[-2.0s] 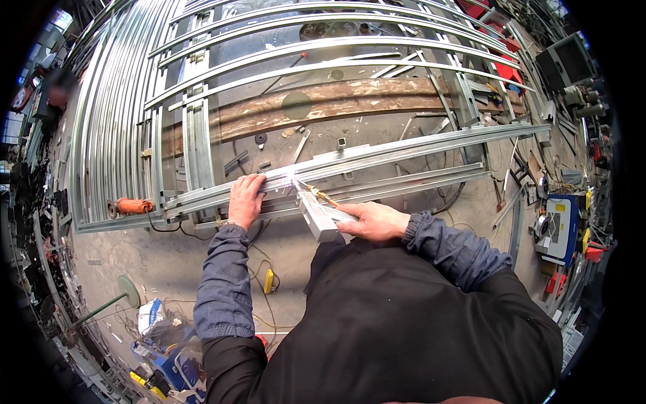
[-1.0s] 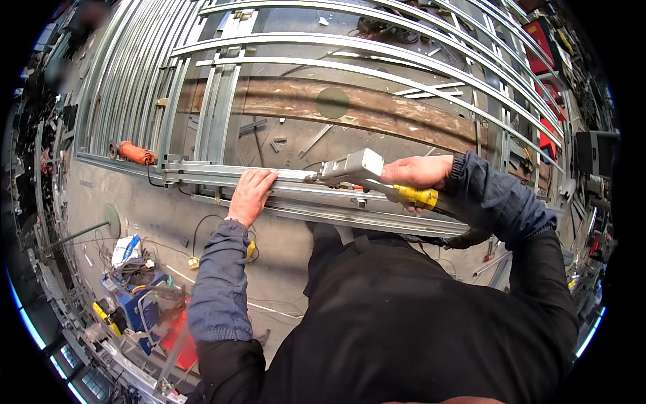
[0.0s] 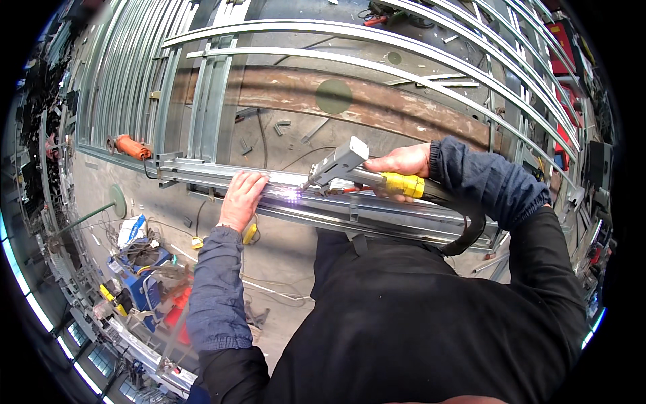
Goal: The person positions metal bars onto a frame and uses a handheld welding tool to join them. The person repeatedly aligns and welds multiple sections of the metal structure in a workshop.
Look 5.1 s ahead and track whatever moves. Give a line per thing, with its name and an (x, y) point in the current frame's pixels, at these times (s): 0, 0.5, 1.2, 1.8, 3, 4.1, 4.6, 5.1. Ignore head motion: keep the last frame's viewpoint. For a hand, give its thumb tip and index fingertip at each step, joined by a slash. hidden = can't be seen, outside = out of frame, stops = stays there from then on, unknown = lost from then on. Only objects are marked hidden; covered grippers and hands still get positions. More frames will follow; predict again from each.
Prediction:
handheld laser welding gun with hose: (340, 165) (341, 167) (526, 259) (490, 276) (463, 264) (463, 263) (522, 260) (521, 226)
left hand: (258, 197)/(267, 177) (257, 195)/(266, 177) (386, 221)/(399, 199) (429, 212)/(442, 199) (429, 211)/(445, 208) (427, 211)/(444, 206) (429, 213)/(446, 205) (424, 216)/(438, 198)
right hand: (364, 162)/(372, 191) (364, 166)/(372, 194) (524, 287)/(507, 256) (489, 296)/(487, 277) (470, 283)/(467, 267) (470, 282)/(467, 266) (527, 280)/(516, 269) (535, 236)/(523, 242)

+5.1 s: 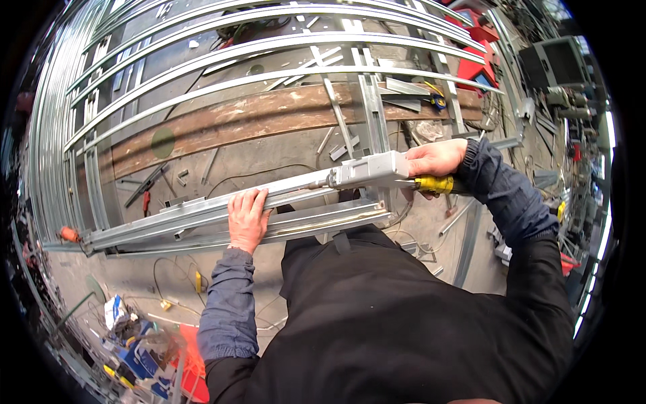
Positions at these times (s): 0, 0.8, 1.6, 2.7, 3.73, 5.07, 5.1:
handheld laser welding gun with hose: (371, 171) (338, 151) (336, 158) (500, 202) (479, 196) stops
left hand: (267, 212)/(265, 189) (265, 218)/(264, 193) (264, 216)/(263, 193) (429, 172)/(436, 148) (430, 162)/(446, 150) (430, 163)/(434, 146) (430, 163)/(434, 145)
right hand: (402, 172)/(396, 189) (360, 142)/(369, 168) (362, 151)/(364, 170) (507, 216)/(487, 209) (488, 209)/(476, 203) (488, 209)/(470, 202) (488, 209)/(470, 202)

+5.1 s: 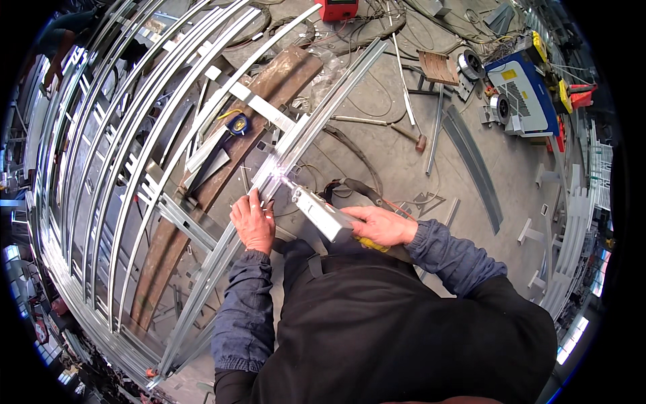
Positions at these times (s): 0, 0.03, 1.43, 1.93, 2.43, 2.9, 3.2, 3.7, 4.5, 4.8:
handheld laser welding gun with hose: (323, 215) (323, 215) hidden outside (293, 107) (281, 114) (276, 115) (279, 119) (280, 119) (292, 88)
left hand: (270, 205)/(255, 189) (270, 205)/(255, 189) (276, 202)/(260, 185) (276, 211)/(258, 192) stops
right hand: (346, 230)/(334, 219) (346, 231)/(334, 220) (551, 132)/(552, 37) outside (320, 110)/(290, 119) (305, 116)/(291, 125) (298, 117)/(288, 125) (303, 119)/(291, 127) (307, 121)/(288, 130) (324, 97)/(289, 102)

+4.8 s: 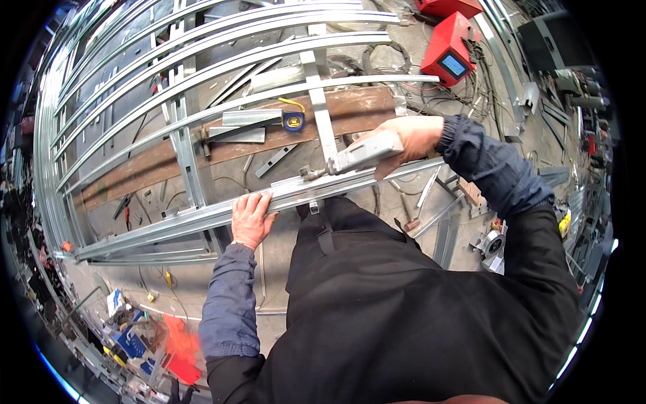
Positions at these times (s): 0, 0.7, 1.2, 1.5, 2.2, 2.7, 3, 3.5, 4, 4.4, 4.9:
handheld laser welding gun with hose: (366, 153) (503, 259) (459, 235) (452, 216) (450, 205) (450, 203) (449, 203) (449, 201) (463, 213) (508, 213) (515, 159)
left hand: (275, 215)/(270, 193) (399, 191)/(412, 161) (402, 162)/(407, 146) (403, 163)/(405, 146) (402, 165)/(405, 148) (403, 165)/(406, 150) (402, 166)/(406, 150) (402, 166)/(406, 150) (403, 166)/(405, 151) (411, 160)/(411, 154) (408, 166)/(410, 162)
right hand: (385, 184)/(354, 159) (485, 256)/(499, 244) (445, 242)/(470, 224) (441, 224)/(462, 204) (440, 212)/(460, 192) (439, 210)/(459, 191) (438, 209)/(459, 190) (440, 209)/(458, 188) (452, 221)/(470, 199) (497, 223)/(502, 200) (518, 180)/(508, 161)

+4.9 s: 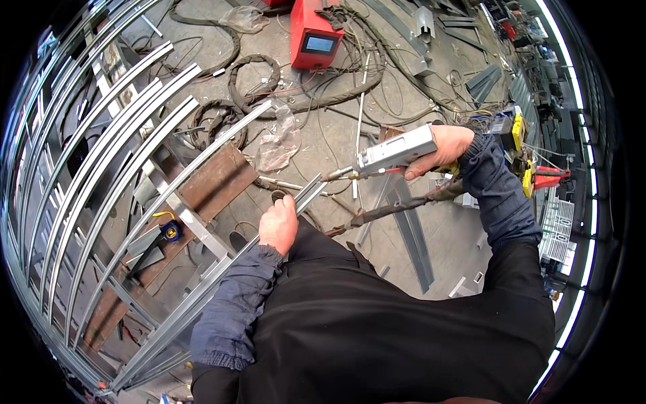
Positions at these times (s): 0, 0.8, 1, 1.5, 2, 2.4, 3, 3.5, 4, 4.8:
handheld laser welding gun with hose: (397, 153) (340, 137) (336, 136) (329, 139) (330, 139) (334, 143) (344, 144) (369, 121) (204, 354) (173, 377)
left hand: (288, 211)/(287, 207) (291, 216)/(290, 211) (291, 216)/(290, 211) (292, 217)/(291, 211) (295, 221)/(291, 212) (291, 215)/(290, 211) (290, 215)/(289, 211) (292, 234)/(274, 211) (300, 332)/(294, 299) (198, 376)/(189, 359)
right hand: (408, 180)/(389, 157) (364, 147)/(350, 144) (361, 146)/(348, 142) (356, 146)/(341, 142) (356, 147)/(343, 141) (360, 152)/(342, 141) (370, 156)/(350, 146) (383, 155)/(360, 137) (229, 374)/(181, 346) (206, 379)/(189, 362)

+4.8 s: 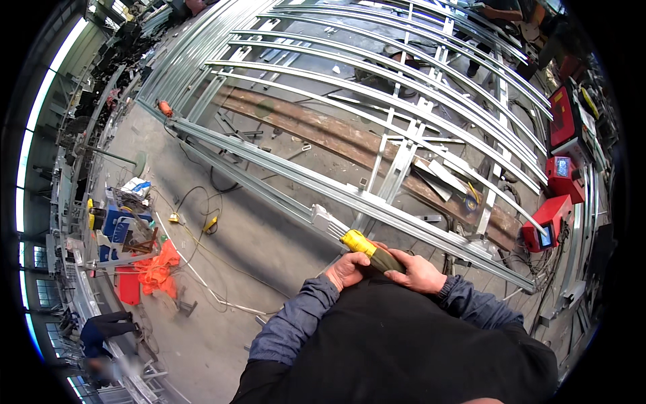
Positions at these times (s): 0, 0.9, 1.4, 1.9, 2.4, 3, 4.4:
handheld laser welding gun with hose: (333, 226) (342, 212) hidden hidden hidden hidden hidden
long galvanized metal bar: (323, 186) (323, 186) (323, 186) (330, 184) (337, 187) (344, 167) (299, 141)
left hand: (367, 262)/(384, 246) (290, 182)/(298, 166) (276, 179)/(283, 168) (273, 176)/(280, 166) (270, 174)/(279, 162) (269, 147)/(279, 138) (310, 150)/(318, 138)
right hand: (387, 274)/(387, 248) (363, 245)/(363, 228) (347, 231)/(351, 224) (371, 226)/(380, 205) (379, 229)/(382, 208) (390, 196)/(394, 188) (352, 238)/(363, 221)

